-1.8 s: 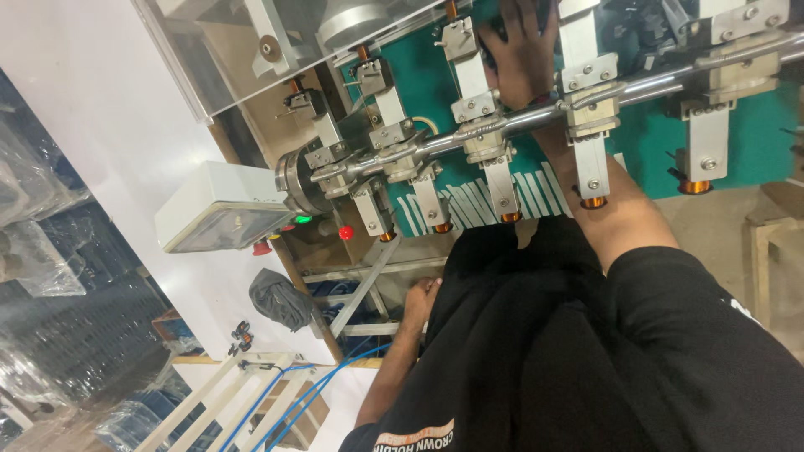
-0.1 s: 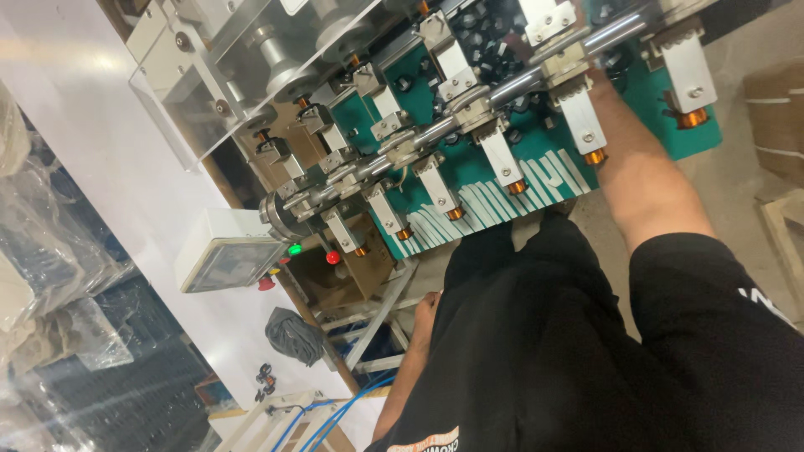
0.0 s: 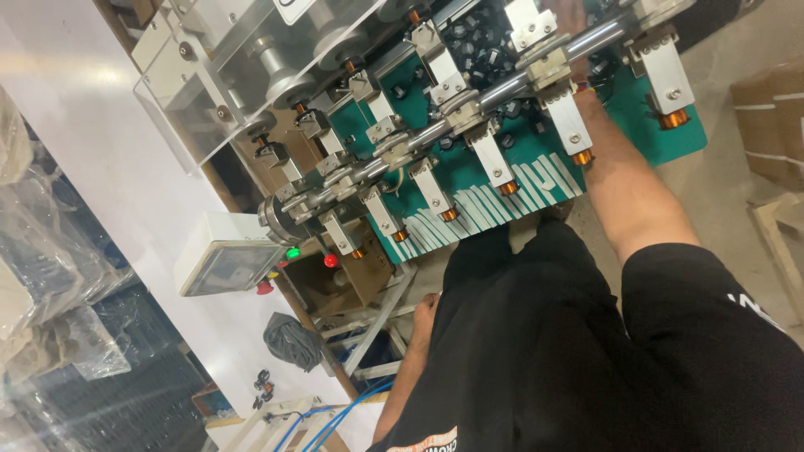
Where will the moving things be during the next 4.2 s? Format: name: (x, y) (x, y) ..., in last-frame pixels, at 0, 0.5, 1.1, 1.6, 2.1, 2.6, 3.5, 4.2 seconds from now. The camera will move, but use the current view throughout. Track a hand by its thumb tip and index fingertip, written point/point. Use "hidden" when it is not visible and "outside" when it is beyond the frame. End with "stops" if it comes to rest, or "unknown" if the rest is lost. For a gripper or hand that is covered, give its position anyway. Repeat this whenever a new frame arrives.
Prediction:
left hand: (444, 284)/(444, 290) (456, 283)/(457, 286) (493, 312)/(490, 316) (507, 298)/(499, 295) (495, 309)/(494, 311) (481, 311)/(479, 309) (539, 300)/(508, 304) (498, 255)/(489, 262)
right hand: (522, 26)/outside (549, 59)/(563, 21) (588, 323)/(571, 295) outside outside (583, 191)/(579, 182) (579, 129)/(584, 102) (573, 128)/(581, 74)

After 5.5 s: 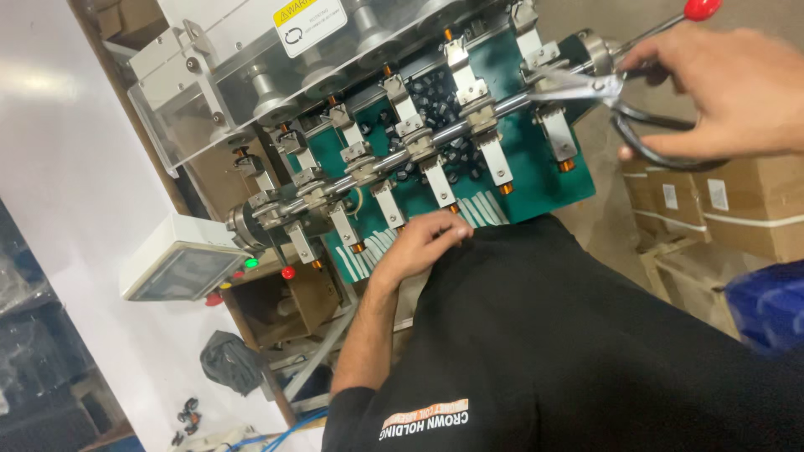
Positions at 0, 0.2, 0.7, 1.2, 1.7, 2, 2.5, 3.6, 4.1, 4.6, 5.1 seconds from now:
black-handled scissors: (622, 103) (653, 6) (613, 11) (717, 103) (540, 36) (545, 75) (549, 85) (441, 135) (362, 157) (364, 173) (294, 182)
left hand: (459, 231)/(465, 234) (511, 103)/(506, 101) (518, 10)/(505, 20) outside (460, 49)/(445, 62) (454, 33)/(447, 35) (461, 51)/(451, 57) (388, 89)/(383, 96) (321, 109)/(316, 114) (343, 120)/(338, 123) (264, 141)/(259, 144)
right hand: (641, 157)/(647, 66) (653, 51)/outside (634, 30)/outside (760, 114)/(686, 93) (563, 61)/(535, 25) (564, 94)/(536, 66) (572, 109)/(545, 72) (476, 149)/(448, 112) (401, 166)/(384, 139) (403, 185)/(386, 149) (340, 185)/(323, 157)

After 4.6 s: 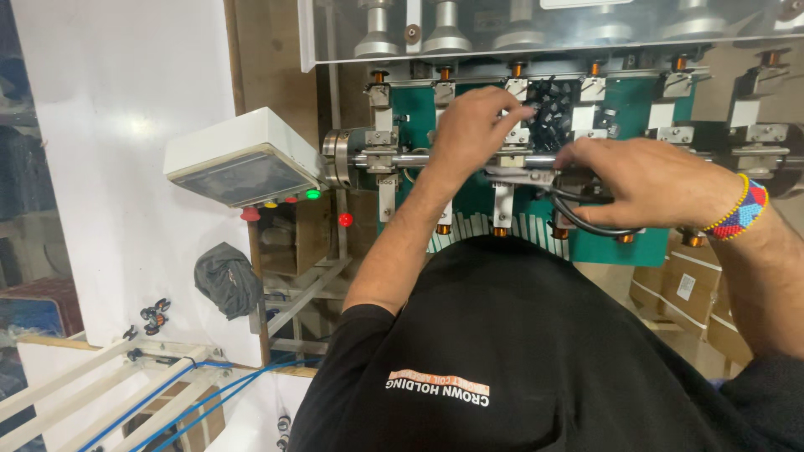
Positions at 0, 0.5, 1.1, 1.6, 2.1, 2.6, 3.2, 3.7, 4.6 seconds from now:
black-handled scissors: (557, 186) (483, 159) (494, 186) (428, 161) (554, 278) (644, 177) (634, 174) (626, 171) (626, 171)
copper coil on black bobbin: (693, 240) (693, 240) (693, 240) (693, 240) (693, 240) (693, 240) (693, 240) (693, 240) (648, 266)
left hand: (525, 110)/(512, 109) (428, 92)/(420, 92) (434, 110)/(429, 111) (360, 95)/(354, 94) (399, 109)/(396, 111) (441, 131)/(435, 128) (719, 233)/(758, 228) (635, 261)/(620, 260) (606, 303)/(603, 287)
right hand: (575, 212)/(565, 164) (490, 177)/(485, 139) (497, 206)/(484, 163) (429, 182)/(420, 144) (559, 294)/(553, 274) (631, 174)/(645, 173) (606, 275)/(606, 265) (669, 285)/(656, 273) (653, 253)/(635, 277)

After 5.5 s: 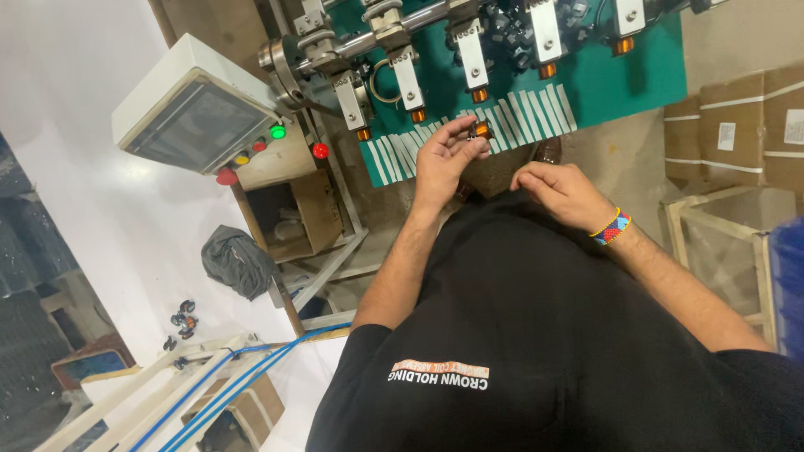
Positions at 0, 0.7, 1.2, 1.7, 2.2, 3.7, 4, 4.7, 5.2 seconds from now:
copper coil on black bobbin: (481, 129) (550, 128) (563, 103) (537, 134) (532, 120) (508, 145) (524, 140) (634, 59) (638, 36)
white tape strip: (567, 107) (567, 107) (567, 107) (570, 103) (552, 149) (513, 150) (530, 144) hidden hidden
left hand: (478, 141)/(473, 117) (548, 145)/(540, 120) (567, 120)/(549, 99) (547, 146)/(527, 130) (537, 137)/(515, 99) (505, 166)/(504, 110) (523, 157)/(513, 110) (610, 22)/outside (581, 49)/(590, 63)
right hand: (520, 178)/(515, 188) (581, 128)/(577, 129) (586, 140)/(579, 151) (556, 78)/(552, 71) (567, 139)/(558, 118) (523, 140)/(523, 132) (541, 136)/(540, 126) (635, 67)/(636, 42) (632, 72)/(621, 58)

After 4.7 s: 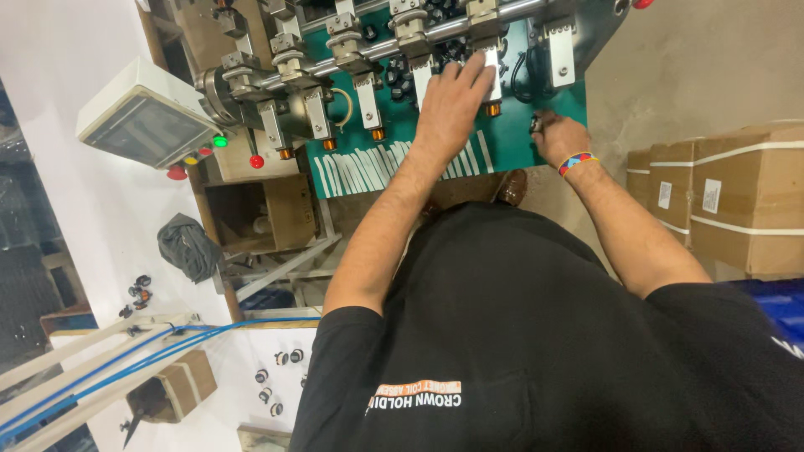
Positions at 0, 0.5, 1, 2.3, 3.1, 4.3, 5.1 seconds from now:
copper coil on black bobbin: (536, 124) (541, 103) stops
copper coil on black bobbin: (492, 109) (492, 109) (467, 160) (439, 160) (424, 178) (390, 179) (406, 180)
white tape strip: (485, 151) (485, 151) (485, 151) (485, 151) (484, 150) (413, 184) (419, 182)
left hand: (468, 99)/(489, 70) (463, 114)/(475, 126) (450, 180)/(448, 153) (435, 174)/(435, 151) (427, 189)/(419, 170) (379, 183)/(392, 169) (406, 196)/(394, 149)
right hand: (530, 132)/(533, 110) (509, 139)/(506, 125) (477, 150)/(477, 176) (427, 192)/(427, 205) (473, 127)/(474, 126) (407, 186)/(408, 183) (410, 173)/(412, 166)

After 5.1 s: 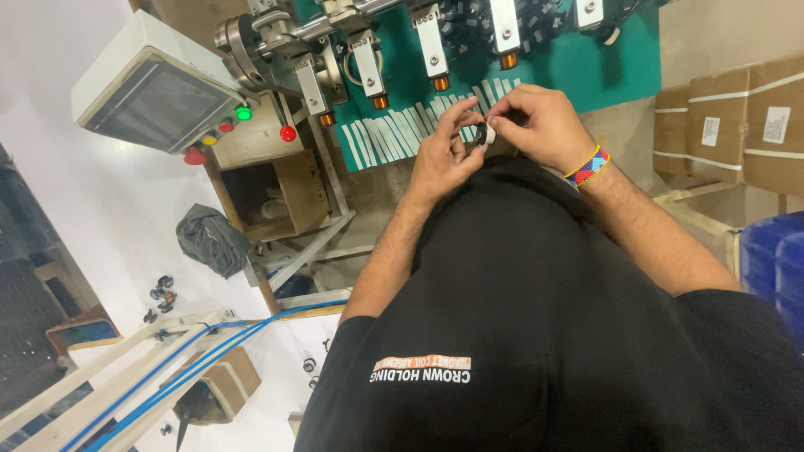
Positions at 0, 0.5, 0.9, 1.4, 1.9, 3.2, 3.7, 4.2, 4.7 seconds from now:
copper coil on black bobbin: (484, 133) (524, 124) (594, 63) (593, 45) stops
copper coil on black bobbin: (509, 60) (509, 60) (509, 60) (509, 60) (509, 60) (499, 89) (549, 99) (546, 94) (474, 126)
white tape strip: (490, 136) (541, 126) hidden hidden hidden hidden hidden hidden hidden
left hand: (482, 152)/(470, 97) (533, 130)/(520, 113) (515, 18)/(500, 4) (468, 79)/(467, 78) (475, 125)/(472, 109) (498, 101)/(498, 72) (555, 107)/(555, 80) (552, 106)/(541, 79) (478, 139)/(466, 116)
right hand: (493, 123)/(493, 115) (543, 135)/(536, 118) (597, 70)/(595, 48) (557, 108)/(551, 92) (515, 69)/(509, 84) (548, 125)/(536, 146) (580, 110)/(572, 123) (563, 131)/(558, 143) (530, 83)/(530, 63)

